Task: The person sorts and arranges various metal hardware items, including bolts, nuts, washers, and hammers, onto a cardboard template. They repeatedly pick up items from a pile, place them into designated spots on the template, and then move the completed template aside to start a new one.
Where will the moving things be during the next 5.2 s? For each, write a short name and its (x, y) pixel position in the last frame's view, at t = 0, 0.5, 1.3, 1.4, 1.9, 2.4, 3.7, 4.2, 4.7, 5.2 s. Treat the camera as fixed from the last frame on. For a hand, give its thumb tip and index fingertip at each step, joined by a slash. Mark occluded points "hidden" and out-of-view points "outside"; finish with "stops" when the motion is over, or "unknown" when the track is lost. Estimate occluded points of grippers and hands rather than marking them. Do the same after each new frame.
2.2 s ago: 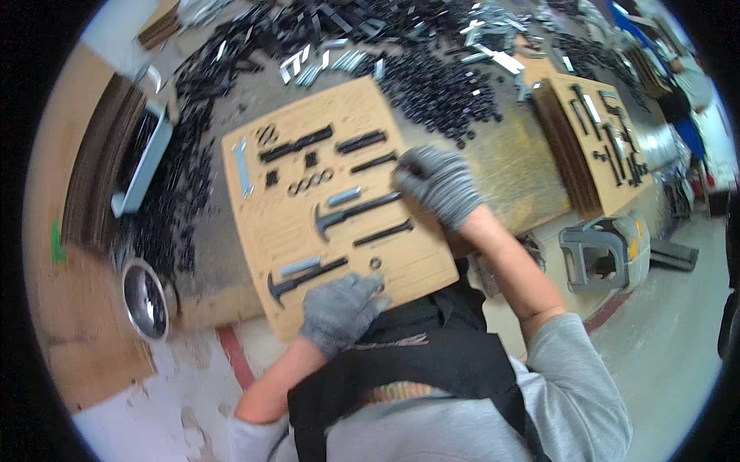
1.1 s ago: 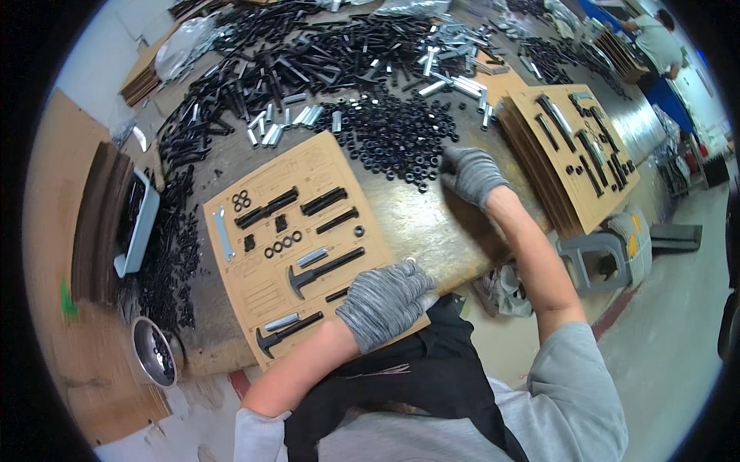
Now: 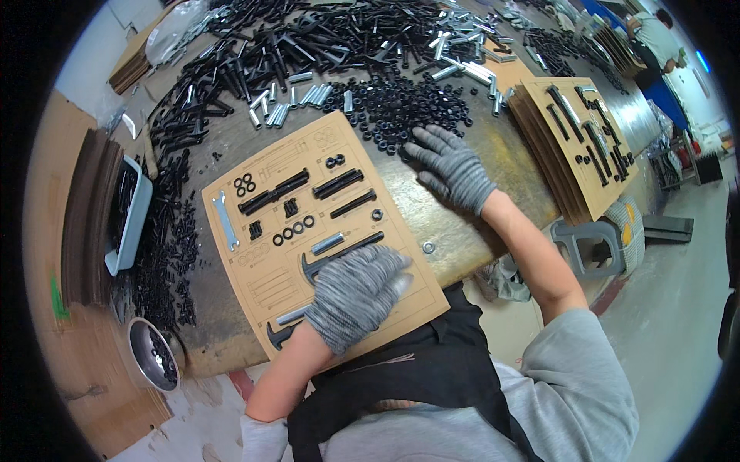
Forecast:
four black nuts: hidden hidden hidden (458, 182) (453, 192) (453, 178) (327, 131) (324, 130) (327, 138) (327, 138)
left hand: (404, 280)/(401, 260) (428, 192)/(422, 167) (440, 183)/(440, 167) (449, 179)/(447, 167) (452, 201)/(440, 179) (446, 189)/(437, 184) (329, 144)/(323, 123) (332, 147)/(328, 123) (434, 175)/(431, 157) (431, 177)/(423, 162)
right hand: (423, 174)/(412, 146) (464, 219)/(454, 199) (465, 186)/(466, 179) (467, 193)/(470, 185) (463, 191)/(468, 186) (460, 183)/(466, 177) (339, 140)/(332, 127) (338, 142)/(333, 122) (466, 170)/(470, 159) (453, 169)/(459, 163)

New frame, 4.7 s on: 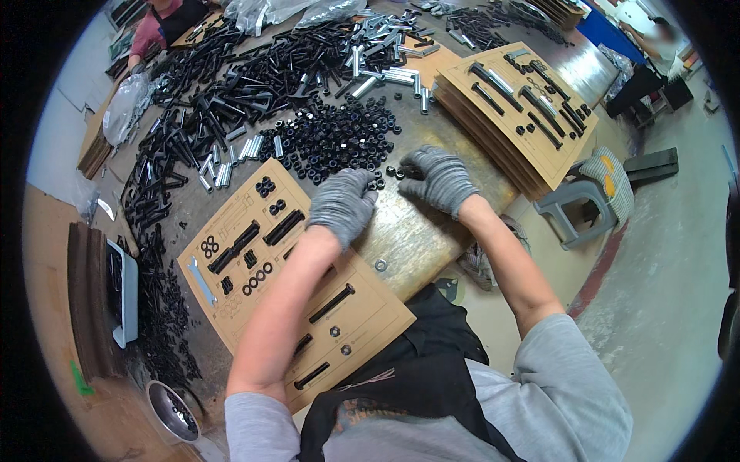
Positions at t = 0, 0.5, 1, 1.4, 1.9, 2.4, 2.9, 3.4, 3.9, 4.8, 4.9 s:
black hex nut: (323, 248) (323, 248) (323, 248) (323, 248) (323, 248) (323, 248) (323, 248) (323, 248) (323, 248) (344, 260) (351, 257)
pair of black nuts: (276, 207) (276, 207) (276, 207) (276, 207) (276, 207) (276, 207) (276, 207) (276, 207) (276, 207) (294, 214) (303, 208)
four black nuts: (265, 186) (265, 186) (265, 186) (265, 186) (265, 186) (265, 186) (265, 186) (265, 186) (265, 186) (285, 188) (294, 181)
four black nuts: hidden (380, 179) (393, 186) (418, 175) (221, 306) (236, 299) (233, 304) (233, 304) (233, 304) (236, 301) (237, 294)
left hand: (371, 193)/(366, 176) (372, 194)/(363, 182) (392, 194)/(384, 186) (407, 177)/(404, 176) (230, 306)/(226, 294) (235, 308)/(230, 299) (222, 338)/(216, 330) (299, 411)/(295, 409) (291, 410)/(289, 409) (279, 405)/(270, 394) (275, 402)/(266, 391)
right hand: (405, 177)/(408, 165) (392, 181)/(397, 172) (432, 169)/(434, 169) (424, 183)/(426, 177) (304, 250)/(302, 239) (248, 295)/(240, 287) (259, 193)/(258, 187) (287, 151)/(276, 151) (290, 146)/(290, 140) (324, 184)/(318, 180) (334, 180)/(328, 175)

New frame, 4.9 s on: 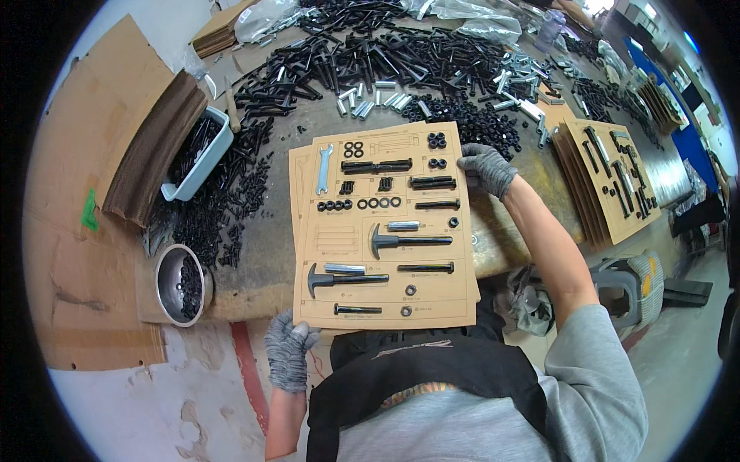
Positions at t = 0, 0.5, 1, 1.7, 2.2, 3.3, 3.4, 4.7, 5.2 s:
cardboard template with hardware: (387, 223) (458, 168) (588, 142) (619, 167) (616, 174) (614, 163) stops
black hex nut: (453, 222) (525, 192) (615, 194) (638, 211) (630, 215) hidden hidden hidden hidden
pair of black nuts: (437, 163) (530, 129) (637, 158) (659, 195) (652, 199) hidden hidden hidden hidden
four black nuts: (436, 141) (533, 111) (643, 150) (666, 193) (659, 197) hidden hidden hidden hidden
four black nuts: (334, 206) (415, 120) (586, 96) (630, 132) (624, 138) hidden hidden hidden hidden
pair of long black bolts: hidden hidden hidden hidden hidden hidden hidden (338, 164) (332, 186)
left hand: (303, 324)/(296, 311) (319, 235)/(313, 217) (485, 109)/(484, 103) (564, 104)/(560, 94) (554, 112)/(558, 106) (286, 230)/(286, 220) (283, 232)/(283, 223) (337, 172)/(342, 169) (330, 193)/(327, 183)
right hand: (457, 161)/(452, 155) (540, 140)/(535, 131) (642, 172)/(639, 165) (662, 208)/(663, 205) (657, 212)/(657, 211) (473, 214)/(471, 205) (484, 174)/(483, 168) (349, 171)/(356, 169) (361, 167)/(359, 160)

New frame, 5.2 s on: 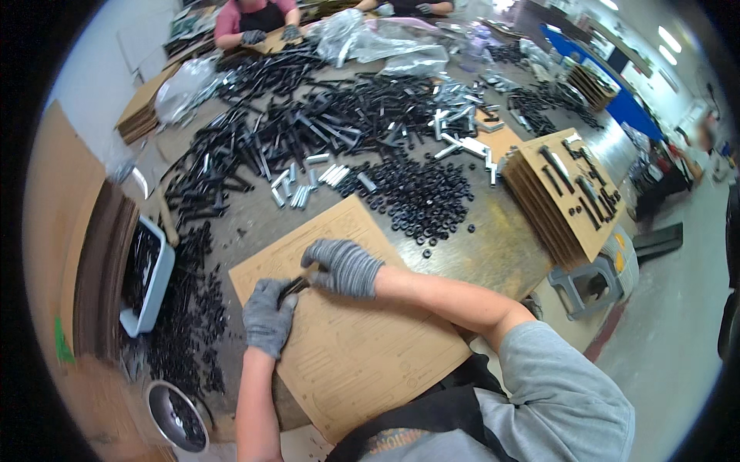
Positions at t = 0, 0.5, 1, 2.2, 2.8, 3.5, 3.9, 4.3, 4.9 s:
bunch of small black screws: hidden hidden hidden hidden hidden hidden hidden (215, 326) (333, 310)
left hand: (294, 296)/(288, 285) (300, 296)/(291, 285) (305, 290)/(296, 280) (307, 287)/(297, 277) (304, 288)/(297, 278) (262, 282)/(249, 269) (233, 301)/(218, 285) (214, 325)/(210, 319) (330, 320)/(322, 310)
right hand: (320, 264)/(315, 255) (420, 136)/(429, 134) (436, 151)/(441, 146) (347, 265)/(341, 249) (334, 268)/(329, 256) (345, 258)/(333, 238) (375, 253)/(369, 245) (381, 257)/(376, 251) (363, 302)/(359, 294)

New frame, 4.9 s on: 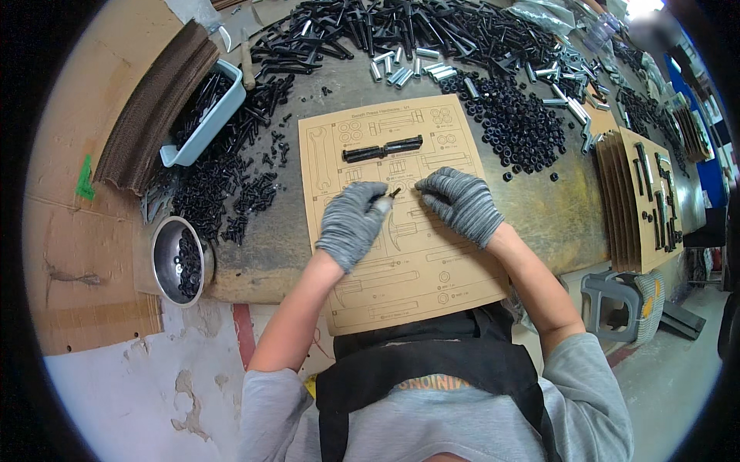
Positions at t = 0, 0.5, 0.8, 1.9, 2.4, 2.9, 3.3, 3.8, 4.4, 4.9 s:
bunch of small black screws: (391, 194) (357, 209) (357, 205) (348, 209) (380, 168) (398, 167) stops
bunch of small black screws: hidden hidden hidden hidden hidden hidden hidden hidden (288, 119) (337, 151)
left hand: (384, 202)/(380, 190) (354, 226)/(346, 193) (349, 220)/(344, 214) (346, 215)/(340, 208) (386, 183)/(373, 178) (397, 180)/(392, 160) (400, 177)/(397, 163) (377, 170)/(374, 158) (290, 121)/(285, 117) (330, 151)/(327, 149)
right hand: (425, 196)/(424, 187) (406, 199)/(394, 194) (418, 183)/(418, 181) (373, 207)/(368, 201) (390, 166)/(390, 159) (409, 166)/(409, 159) (408, 166)/(408, 158) (422, 173)/(414, 162) (337, 84)/(332, 76) (344, 121)/(350, 119)

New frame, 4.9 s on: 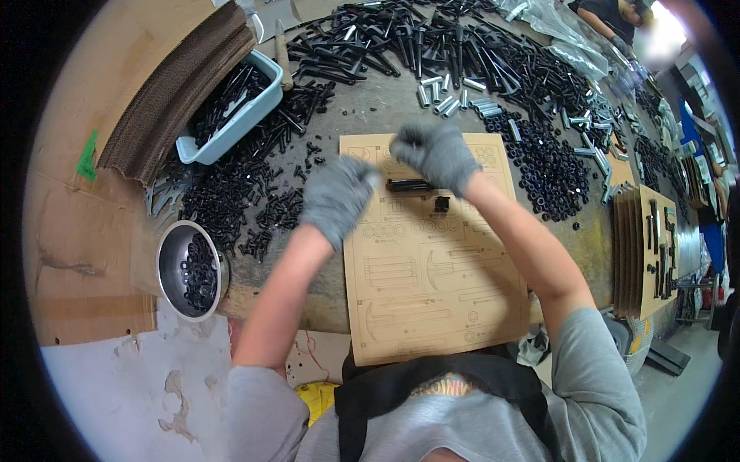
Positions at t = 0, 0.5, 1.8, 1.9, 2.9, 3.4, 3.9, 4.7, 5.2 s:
bunch of small black screws: (379, 176) (399, 208) (395, 206) (397, 204) (391, 204) (396, 207) (396, 207) hidden hidden
silver open-end wrench: hidden hidden hidden hidden hidden hidden hidden (173, 227) (405, 254)
left hand: (372, 175)/(366, 171) (346, 191)/(332, 180) (393, 216)/(386, 193) (394, 215)/(388, 194) (383, 216)/(377, 209) (219, 182)/(217, 186) (172, 205)/(163, 202) (177, 251)/(185, 236) (405, 259)/(419, 254)
right hand: (392, 146)/(396, 143) (377, 173)/(376, 169) (414, 200)/(414, 194) (412, 200)/(413, 195) (412, 207)/(411, 203) (396, 247)/(396, 242) (380, 263)/(379, 255) (358, 251)/(354, 241) (404, 217)/(404, 195)

